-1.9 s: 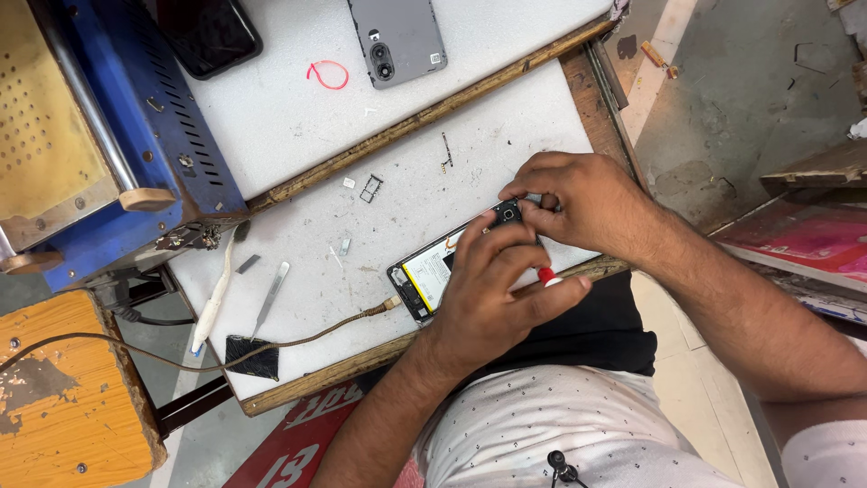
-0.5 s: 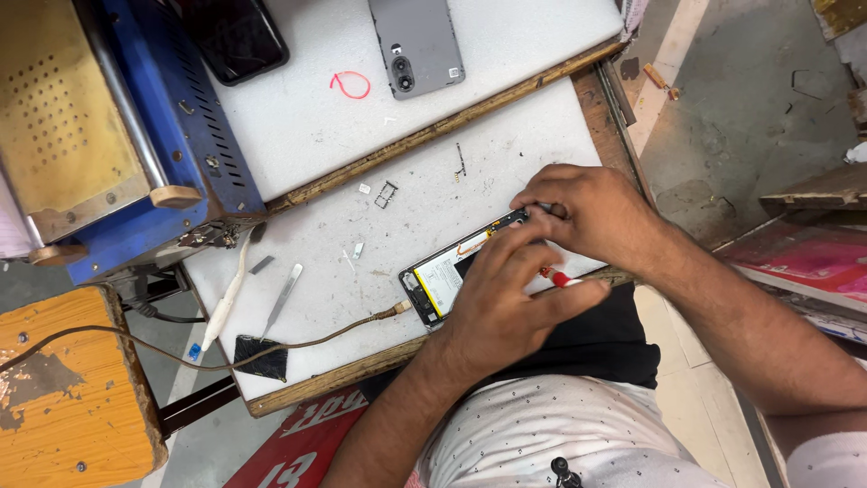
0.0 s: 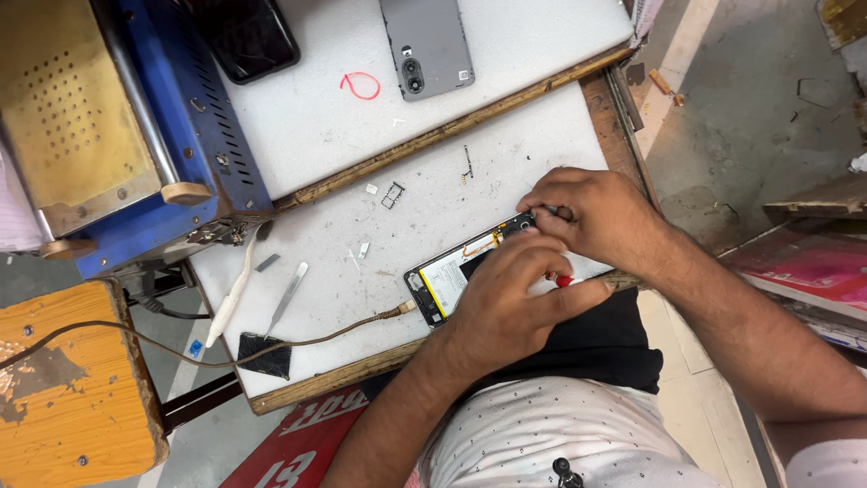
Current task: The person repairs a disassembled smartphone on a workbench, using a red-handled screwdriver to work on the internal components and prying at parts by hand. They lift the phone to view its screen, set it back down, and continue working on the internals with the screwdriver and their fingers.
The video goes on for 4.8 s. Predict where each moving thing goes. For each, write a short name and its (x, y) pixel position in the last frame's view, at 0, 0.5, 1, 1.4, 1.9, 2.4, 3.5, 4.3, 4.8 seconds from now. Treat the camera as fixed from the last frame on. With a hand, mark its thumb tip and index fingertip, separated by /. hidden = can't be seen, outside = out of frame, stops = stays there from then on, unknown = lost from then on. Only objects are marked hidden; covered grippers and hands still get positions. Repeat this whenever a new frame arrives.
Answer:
red-handled screwdriver: (561, 281) (557, 275) (512, 259) (465, 280) (472, 280) (473, 278) (482, 277) (520, 268) (527, 273)
left hand: (580, 299)/(613, 296) (576, 289)/(613, 288) (522, 262)/(512, 230) (464, 291)/(462, 252) (472, 287)/(471, 252) (474, 283)/(471, 252) (497, 284)/(472, 253) (539, 273)/(516, 255) (544, 279)/(523, 260)
right hand: (533, 223)/(525, 205) (532, 218)/(525, 205) (536, 216)/(524, 203) (537, 225)/(529, 208) (551, 226)/(540, 206) (545, 222)/(545, 203) (568, 215)/(579, 214) (573, 277)/(564, 259) (567, 277)/(559, 262)

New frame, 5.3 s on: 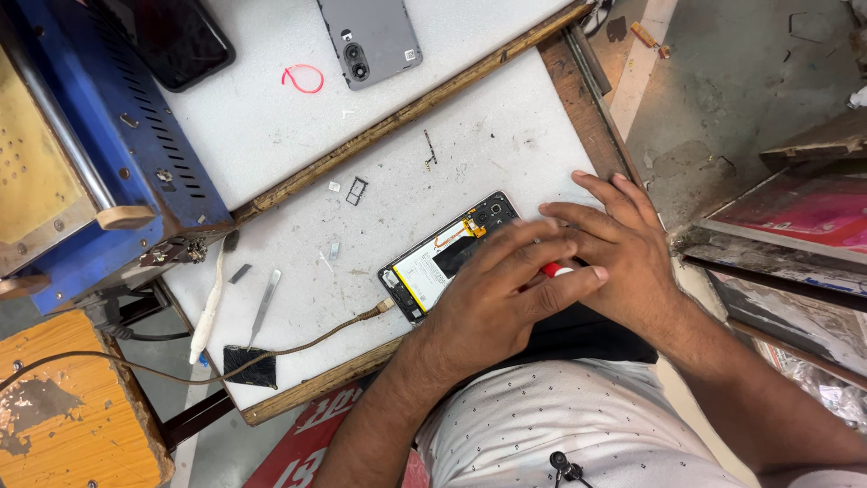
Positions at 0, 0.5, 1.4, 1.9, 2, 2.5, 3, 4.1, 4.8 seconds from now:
disassembled smartphone: (455, 258) (455, 258) (455, 258) (455, 258) (455, 258) (415, 242) (392, 242) (425, 236) (426, 237)
red-handled screwdriver: (551, 268) (536, 252) (555, 261) (290, 239) (277, 257) stops
left hand: (558, 284)/(601, 276) (547, 276)/(577, 253) (560, 277)/(601, 266) (302, 252)/(293, 231) (392, 276)/(387, 277) (390, 290)/(398, 214) (330, 246)/(423, 224) (362, 252)/(438, 214) (364, 253)/(437, 213)
right hand: (545, 256)/(547, 233) (559, 247)/(544, 231) (562, 243)/(559, 224) (563, 238)/(550, 226) (570, 235)/(555, 218) (585, 223)/(570, 201) (448, 232)/(433, 236) (479, 221)/(470, 228) (478, 222)/(471, 229)

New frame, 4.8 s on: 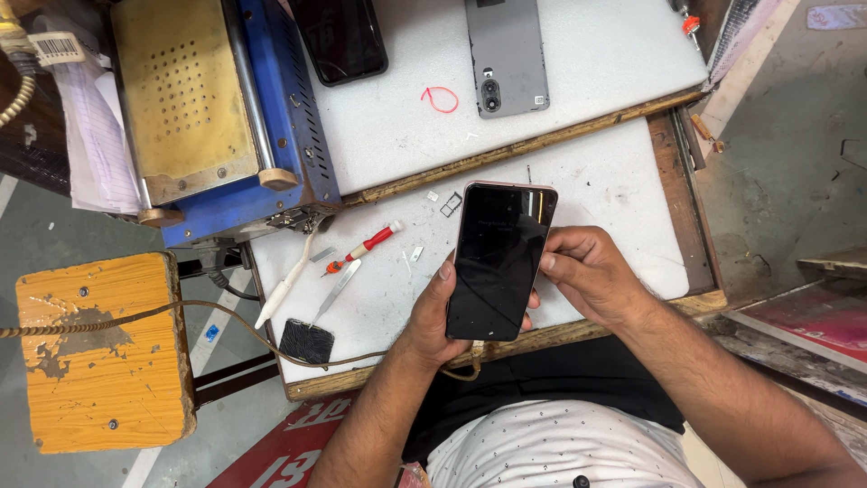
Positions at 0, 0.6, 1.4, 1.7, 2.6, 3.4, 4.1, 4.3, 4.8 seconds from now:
left hand: (446, 263)/(513, 242) (444, 260)/(514, 249) (443, 260)/(512, 249) (444, 262)/(515, 249) (446, 263)/(516, 254) (450, 262)/(521, 263) stops
right hand: (545, 260)/(536, 265) (546, 260)/(537, 266) (546, 262)/(535, 266) (546, 263)/(536, 266) (563, 248)/(540, 267) (570, 247)/(548, 268) stops

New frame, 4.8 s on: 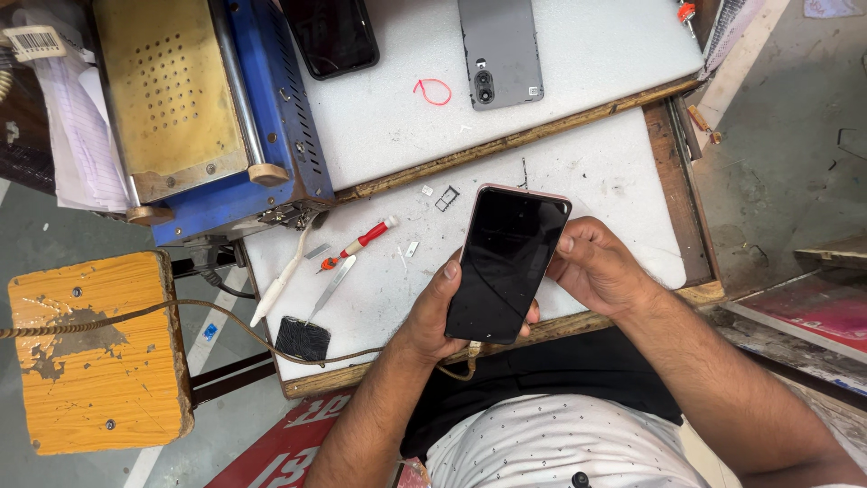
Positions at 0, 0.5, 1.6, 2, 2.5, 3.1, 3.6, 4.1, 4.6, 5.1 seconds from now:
red-handled screwdriver: (356, 245) (356, 245) (356, 245) (356, 245) (356, 245) (361, 251) (365, 256) (446, 284) (404, 288) (392, 209)
left hand: (448, 260)/(521, 253) (445, 261)/(517, 255) (454, 266)/(520, 253) (446, 262)/(519, 257) (506, 327)/(494, 270) (388, 243)/(380, 222) (378, 256)/(358, 245) (466, 292)/(407, 262) (421, 283)/(366, 275) (408, 207)/(365, 190)
right hand: (566, 239)/(548, 258) (556, 249)/(540, 260) (570, 240)/(549, 260) (566, 242)/(540, 260) (620, 213)/(610, 199) (603, 240)/(591, 229) (605, 234)/(590, 223) (601, 261)/(590, 228) (598, 280)/(572, 225) (590, 283)/(574, 226)

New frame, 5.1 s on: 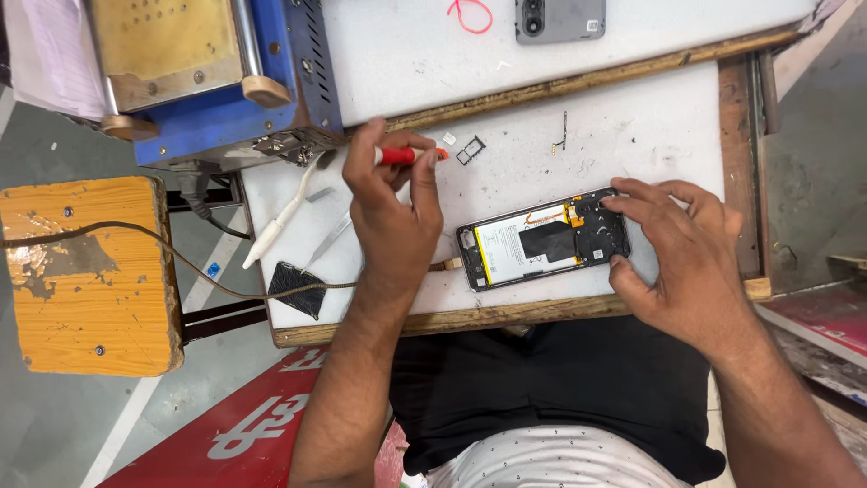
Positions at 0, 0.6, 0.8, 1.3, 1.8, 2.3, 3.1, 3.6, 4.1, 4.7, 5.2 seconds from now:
red-handled screwdriver: (409, 156) (388, 149) (397, 152) (405, 154) (386, 180) (437, 231) (470, 246) (482, 238) (426, 243) (431, 243) (434, 243)
left hand: (426, 157)/(381, 129) (407, 143)/(372, 142) (417, 145)/(385, 146) (422, 150)/(390, 158) (400, 176)/(356, 173) (456, 231)/(405, 219) (496, 244)/(448, 237) (506, 240)/(468, 227) (454, 239)/(402, 230) (461, 240)/(412, 230) (462, 238)/(417, 230)
right hand: (617, 265)/(610, 199) (611, 263)/(609, 202) (607, 266)/(609, 206) (604, 274)/(612, 220) (616, 254)/(622, 213) (513, 237)/(513, 202) (521, 235)/(527, 221) (514, 240)/(522, 214) (480, 330)/(474, 280) stops

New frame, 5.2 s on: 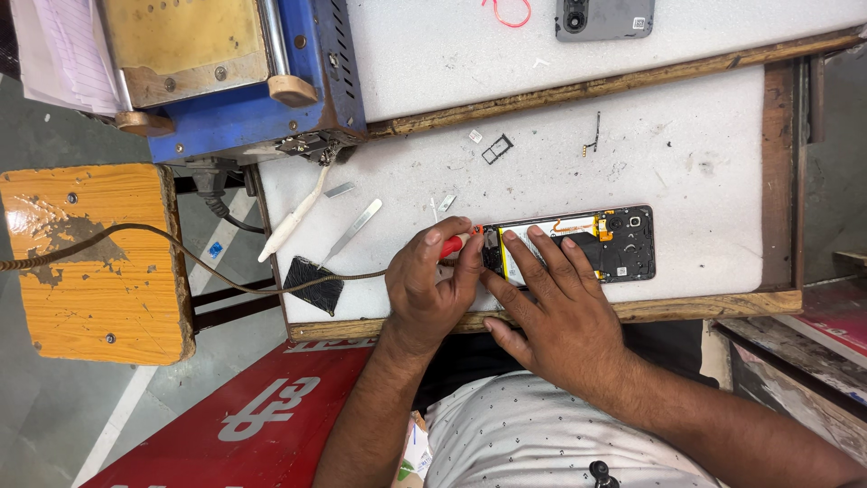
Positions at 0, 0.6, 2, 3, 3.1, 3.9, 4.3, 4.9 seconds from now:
red-handled screwdriver: (454, 244) (482, 241) (473, 229) (478, 232) (490, 233) (505, 222) (485, 212) (449, 194)
left hand: (479, 236)/(438, 232) (479, 246)/(503, 215) (484, 219)/(478, 194) (492, 227)/(486, 208) (484, 236)/(508, 221) (480, 227)/(488, 212) (482, 218)/(479, 210) (455, 202)/(439, 185)
right hand: (488, 328)/(487, 274) (488, 322)/(485, 268) (490, 318)/(487, 265) (490, 317)/(489, 265) (489, 317)/(488, 264) (497, 310)/(492, 284) stops

